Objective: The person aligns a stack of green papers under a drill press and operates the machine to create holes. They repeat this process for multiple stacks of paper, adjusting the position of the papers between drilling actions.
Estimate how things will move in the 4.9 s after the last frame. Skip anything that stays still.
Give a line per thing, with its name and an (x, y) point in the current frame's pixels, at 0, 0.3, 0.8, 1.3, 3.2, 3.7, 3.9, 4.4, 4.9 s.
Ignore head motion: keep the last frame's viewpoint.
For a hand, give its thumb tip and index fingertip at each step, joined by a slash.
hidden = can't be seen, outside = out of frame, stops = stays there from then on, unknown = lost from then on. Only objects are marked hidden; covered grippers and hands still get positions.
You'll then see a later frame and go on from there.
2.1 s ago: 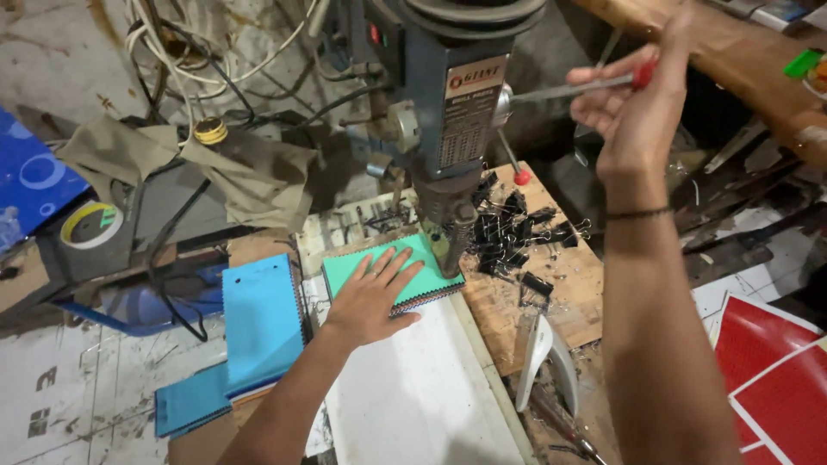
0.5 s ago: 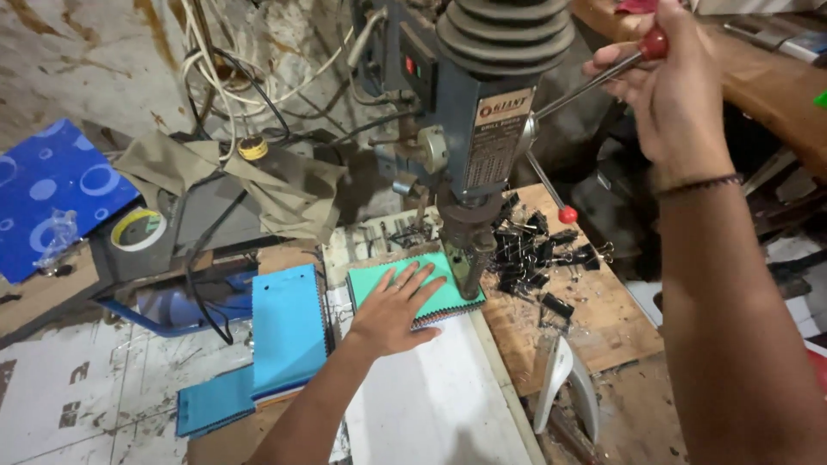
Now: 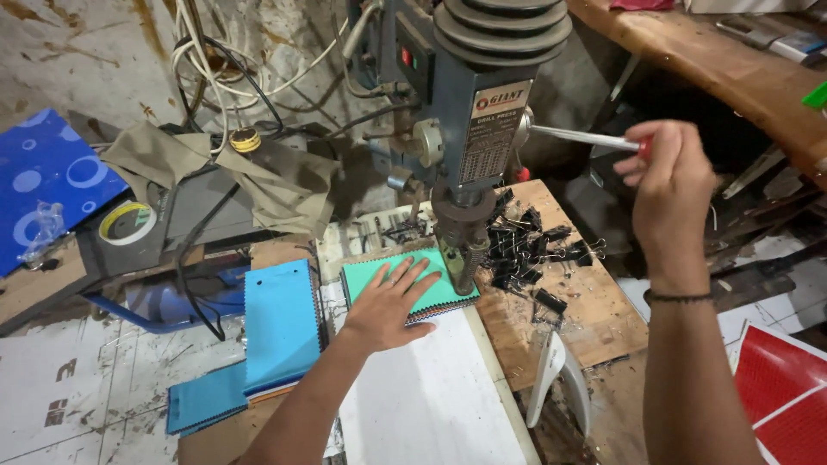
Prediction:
drill press feed handle with red knobs: (569, 136) (568, 148) (538, 137) (538, 149) hidden (557, 172) (557, 172) (617, 43) (567, 55)
yellow-capped oil bottle in a khaki cloth: (275, 182) (275, 182) (275, 182) (275, 182) (275, 182) (283, 181) (291, 186) (352, 247) (388, 254)
right hand: (671, 127)/(634, 136) (650, 159)/(623, 166) (538, 138)/(582, 208) (548, 165)/(563, 196) unknown

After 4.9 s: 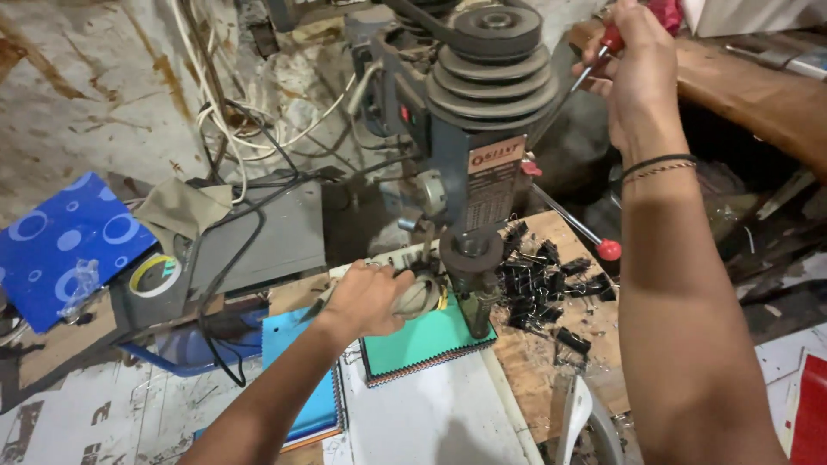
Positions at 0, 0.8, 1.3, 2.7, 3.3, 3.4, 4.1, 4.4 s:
drill press feed handle with red knobs: (569, 96) (562, 101) (560, 101) (579, 84) (567, 109) (567, 111) (572, 125) (577, 128)
yellow-capped oil bottle in a khaki cloth: (406, 292) (417, 295) (417, 296) (266, 224) stops
left hand: (397, 317)/(397, 288) (413, 317)/(411, 284) (412, 317)/(410, 284) (275, 213)/(242, 204) (394, 309)/(398, 296) (448, 323)/(446, 306) (461, 324)/(452, 314) (460, 325)/(452, 312)
right hand: (623, 7)/(609, 27) (621, 6)/(605, 26) (622, 6)/(606, 24) outside/(612, 23) (645, 14)/(611, 27) (651, 19)/(615, 28) (660, 34)/(631, 53) (682, 40)/(648, 56)

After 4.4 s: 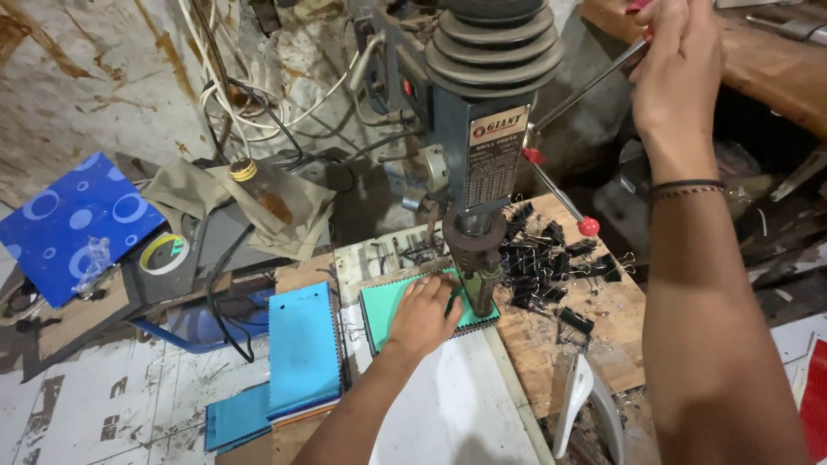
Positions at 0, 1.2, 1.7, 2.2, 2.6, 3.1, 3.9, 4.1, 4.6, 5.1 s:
drill press feed handle with red knobs: (575, 98) (587, 110) (583, 115) (582, 121) (584, 123) (588, 130) (581, 144) (584, 143) (583, 147) (565, 76)
right hand: (683, 2)/(649, 20) (697, 40)/(660, 55) (704, 52)/(665, 65) (709, 66)/(672, 75) (709, 72)/(675, 79) (711, 92)/(677, 95) (712, 131)/(683, 131) (713, 133)/(682, 133) (712, 143)/(683, 142) outside

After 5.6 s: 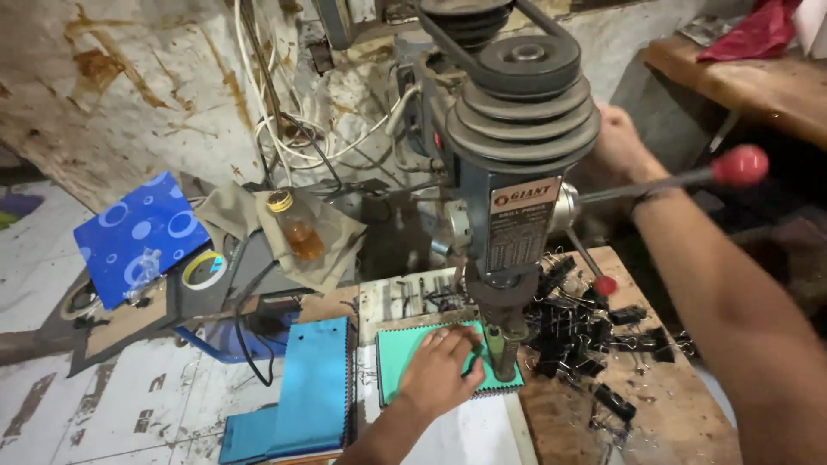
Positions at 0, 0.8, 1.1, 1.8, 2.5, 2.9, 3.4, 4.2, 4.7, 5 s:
drill press feed handle with red knobs: (588, 201) (581, 226) (587, 229) (585, 262) stops
stack of colored sheets with green and blue faces: (447, 362) (446, 360) (443, 359) (446, 359) outside outside outside outside outside outside
left hand: (478, 361)/(474, 343) (481, 358)/(468, 342) (473, 391)/(460, 360) (445, 389)/(460, 362) outside outside/(471, 463) outside outside/(488, 455) stops
right hand: (574, 124)/(586, 133) (596, 257)/(595, 278) (619, 278)/(606, 291) outside outside outside outside outside outside outside/(523, 461)

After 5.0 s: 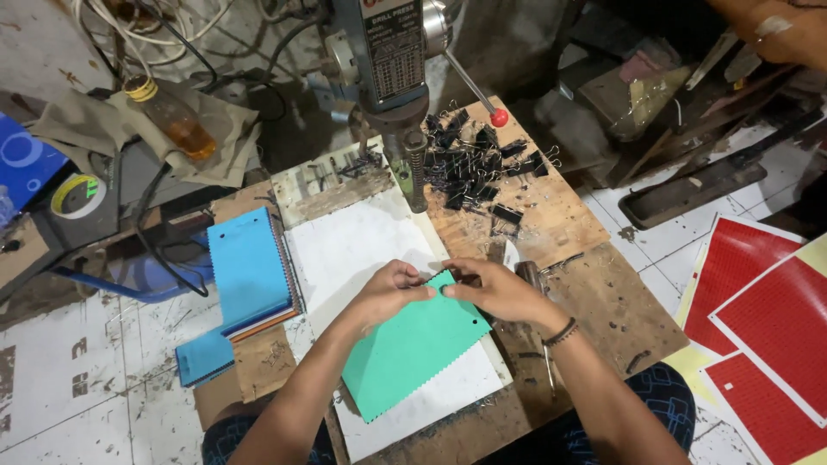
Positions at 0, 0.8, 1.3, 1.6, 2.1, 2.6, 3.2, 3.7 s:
stack of colored sheets with green and blue faces: (415, 345) (414, 344) (412, 345) (414, 347) (413, 346) (398, 295) (396, 335) (391, 330)
left hand: (436, 293)/(418, 277) (438, 290)/(418, 276) (434, 294)/(416, 280) (435, 295)/(414, 279) (436, 300)/(415, 278) (372, 330)/(346, 299) (376, 441)/(370, 405) (339, 340)/(338, 327)
right hand: (440, 288)/(443, 263) (441, 291)/(446, 284) (486, 254)/(481, 243) (430, 262)/(435, 255) (430, 296)/(426, 270) (438, 271)/(425, 236) (486, 337)/(468, 315) (458, 317)/(469, 293)

